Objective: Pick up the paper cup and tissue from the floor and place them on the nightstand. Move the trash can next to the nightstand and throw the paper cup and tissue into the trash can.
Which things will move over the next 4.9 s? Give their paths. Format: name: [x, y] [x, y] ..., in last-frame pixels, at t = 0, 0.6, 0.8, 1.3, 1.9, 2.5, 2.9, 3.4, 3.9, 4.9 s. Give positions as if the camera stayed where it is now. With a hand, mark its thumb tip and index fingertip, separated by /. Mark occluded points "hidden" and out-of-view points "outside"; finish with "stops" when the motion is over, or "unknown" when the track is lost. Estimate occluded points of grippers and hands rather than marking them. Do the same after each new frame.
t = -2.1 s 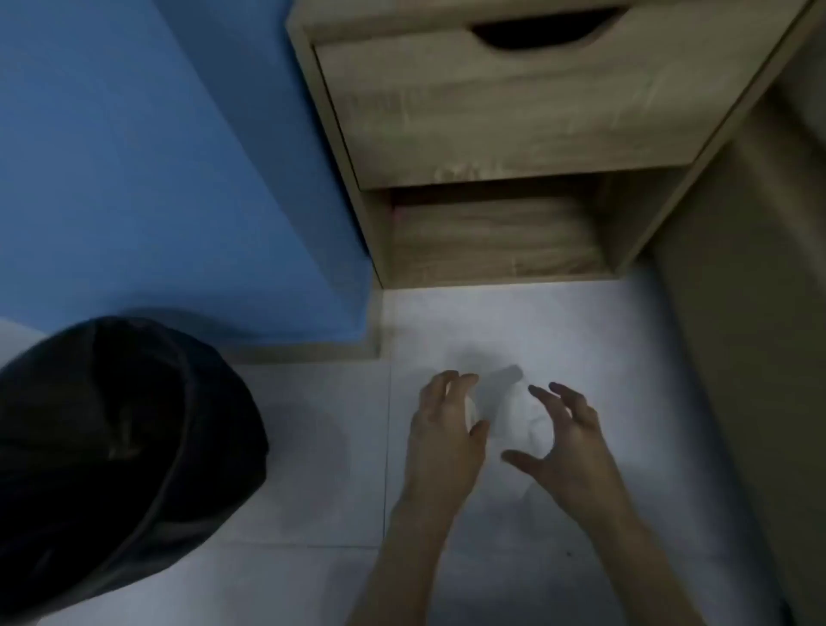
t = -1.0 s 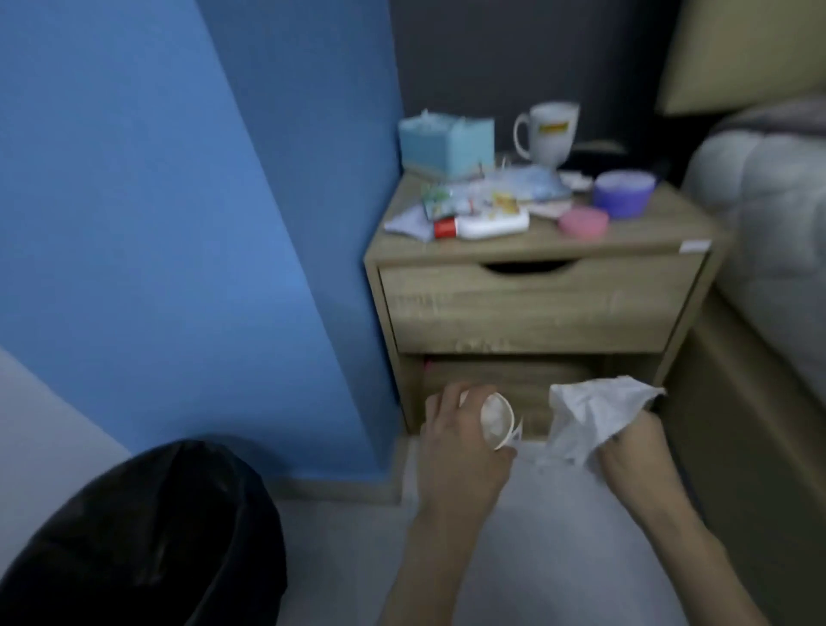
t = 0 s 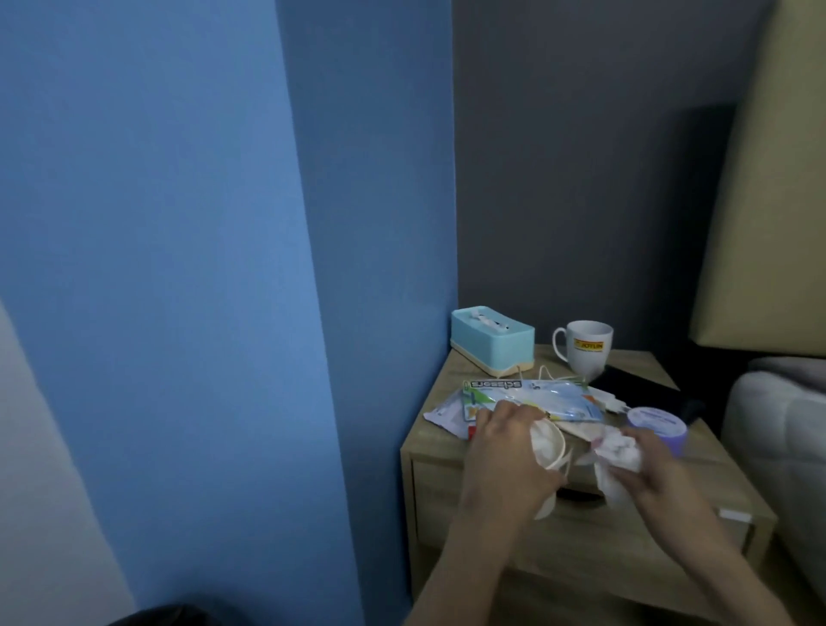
white paper cup: [545, 454] [534, 424] [530, 412] [524, 409] stops
crumpled white tissue: [612, 458] [562, 434] [559, 427] [565, 426] stops
black-lined trash can: [168, 617] [168, 617] [168, 617] [168, 617] [168, 617] [168, 617] [168, 617] [168, 617] [168, 617] outside
left hand: [566, 465]/[545, 401] [547, 428]/[530, 383] [543, 416]/[528, 376] [539, 436]/[528, 387] [498, 471]/[489, 410] [499, 511]/[488, 441] [542, 145]/[560, 138] outside unknown
right hand: [601, 469]/[598, 442] [565, 465]/[559, 449] [561, 444]/[555, 429] [549, 464]/[558, 444] [556, 463]/[562, 454] [555, 510]/[562, 450] [596, 134]/[595, 128] outside outside outside

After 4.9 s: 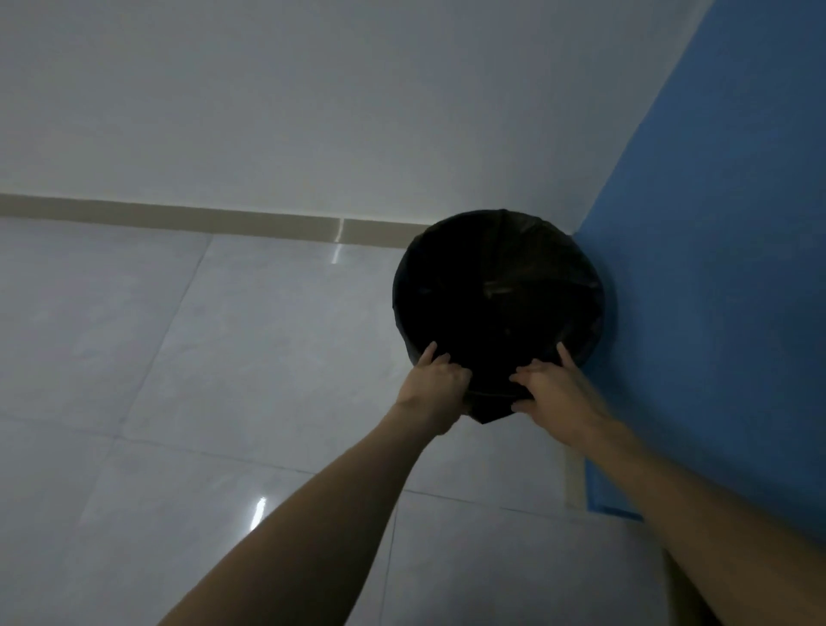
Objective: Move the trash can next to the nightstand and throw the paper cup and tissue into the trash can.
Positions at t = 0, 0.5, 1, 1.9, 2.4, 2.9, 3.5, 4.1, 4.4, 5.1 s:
black-lined trash can: [498, 310] [497, 381] outside outside stops
left hand: [462, 399]/[471, 378] [442, 477]/[461, 471] outside unknown
right hand: [508, 400]/[506, 375] [506, 491]/[504, 489] outside unknown

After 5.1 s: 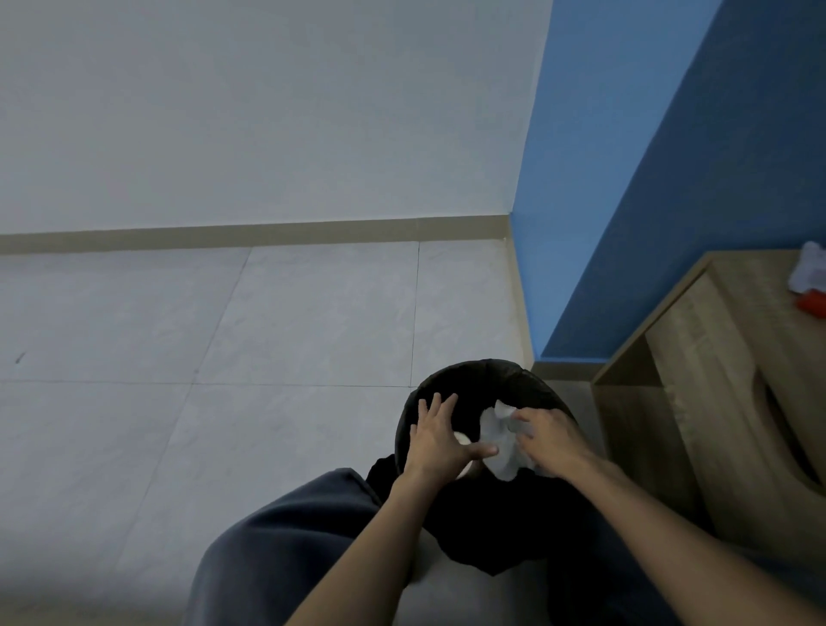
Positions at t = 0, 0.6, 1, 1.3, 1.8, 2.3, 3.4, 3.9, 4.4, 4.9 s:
white paper cup: [462, 454] [515, 457] [515, 457] [515, 457] [515, 457] [515, 457] hidden hidden hidden hidden
crumpled white tissue: [503, 439] [483, 300] stops
black-lined trash can: [490, 471] [491, 462] [503, 434] [515, 408] [537, 361] [537, 361] [504, 385] [504, 385] [486, 349] [482, 282]
light blue scissors package: outside outside outside outside outside outside [508, 404] [478, 310] stops
left hand: [490, 444]/[448, 392] [426, 492]/[418, 486] unknown
right hand: [521, 431]/[512, 413] [669, 385]/[681, 337] unknown

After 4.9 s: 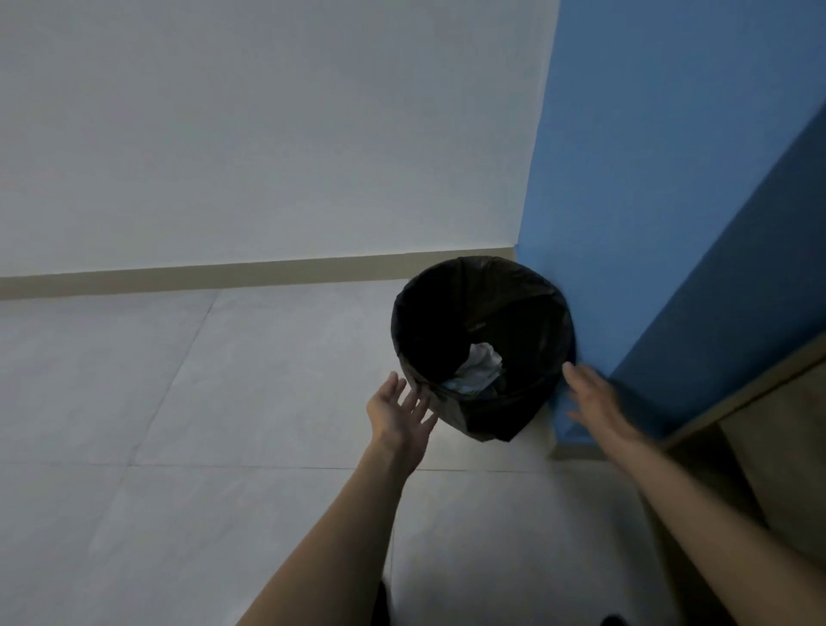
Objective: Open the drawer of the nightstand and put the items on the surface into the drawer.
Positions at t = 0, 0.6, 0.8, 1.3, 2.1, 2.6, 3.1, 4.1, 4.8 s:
wooden drawer: [785, 471] [785, 471] outside outside outside outside outside [743, 620] [743, 620]
left hand: [405, 378]/[414, 378] outside outside outside outside outside outside unknown
right hand: [565, 360]/[571, 359] outside outside outside outside outside outside unknown

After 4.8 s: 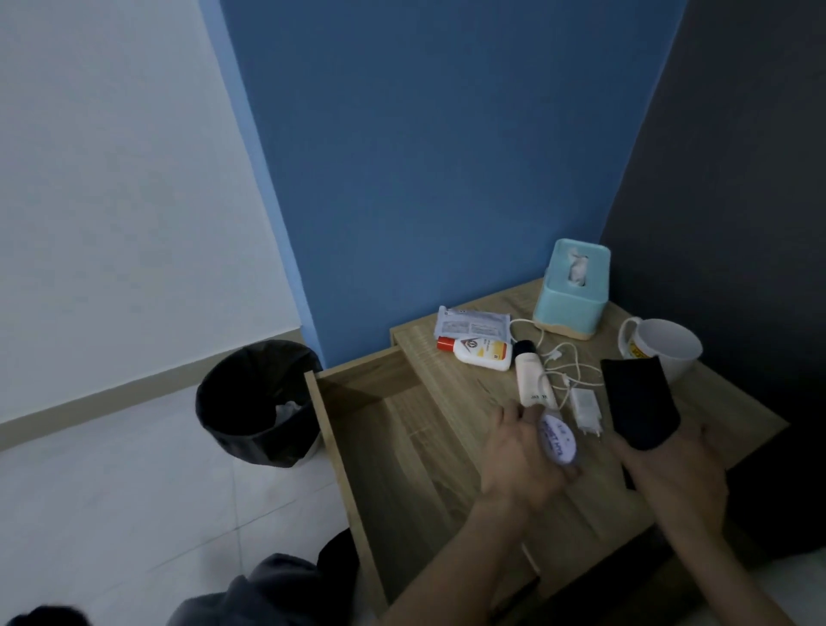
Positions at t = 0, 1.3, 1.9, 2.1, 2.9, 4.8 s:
round purple jar: [556, 439] [370, 416] [351, 428] stops
black pouch: [640, 405] [396, 413] [393, 419] stops
round pink case: [520, 434] [520, 434] [520, 434] [535, 433] [461, 426] hidden
cream tube with black cap: [533, 378] [533, 378] [533, 378] [533, 376] [534, 379] [388, 466]
left hand: [579, 459]/[542, 398] [365, 409]/[350, 393] [529, 439]/[511, 407] [544, 451]/[524, 419] [479, 433]/[452, 393] [383, 458]/[356, 438]
right hand: [605, 437]/[665, 429] [403, 435]/[420, 412] [523, 403]/[539, 388] [523, 398]/[548, 387] [528, 407]/[564, 386] [393, 466]/[401, 449]

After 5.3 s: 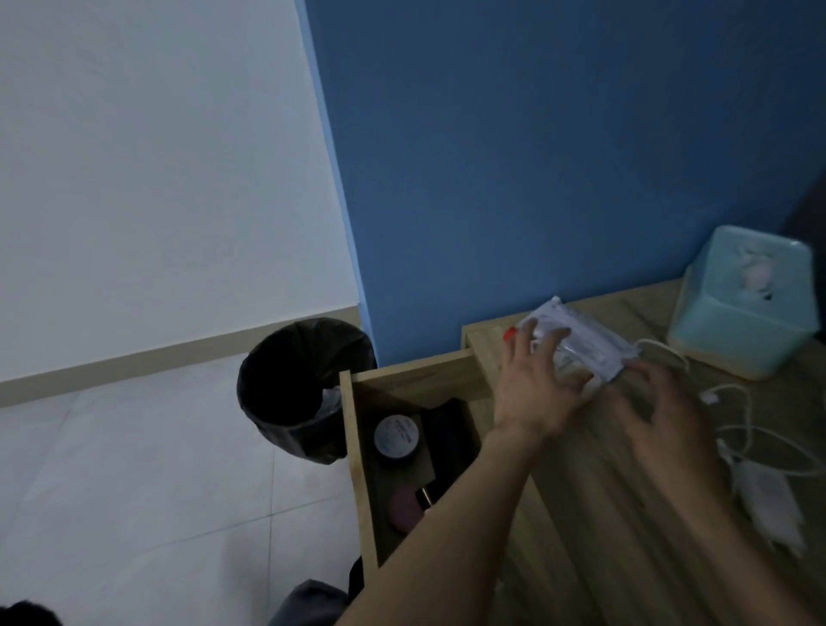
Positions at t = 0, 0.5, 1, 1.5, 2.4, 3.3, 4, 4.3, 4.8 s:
white bottle with red cap: [549, 358] [532, 374] [512, 383] [450, 476] [418, 471] hidden [419, 553] stops
pale wipes packet: [583, 339] [571, 338] [555, 361] [536, 388] [533, 390] [412, 453] [441, 480] stops
left hand: [587, 373]/[568, 334] [572, 383]/[536, 360] [540, 394]/[492, 384] [457, 505]/[431, 482] [421, 470]/[399, 451] [387, 471]/[388, 440] [570, 461]/[583, 411] [729, 538]/[699, 473] [708, 520]/[698, 463]
right hand: [610, 383]/[620, 356] [571, 366]/[581, 344] [557, 411]/[571, 371] [503, 425]/[537, 376] [514, 423]/[536, 382] [401, 496]/[408, 446] [656, 484]/[661, 453] [748, 518]/[793, 509] [768, 549]/[783, 528]

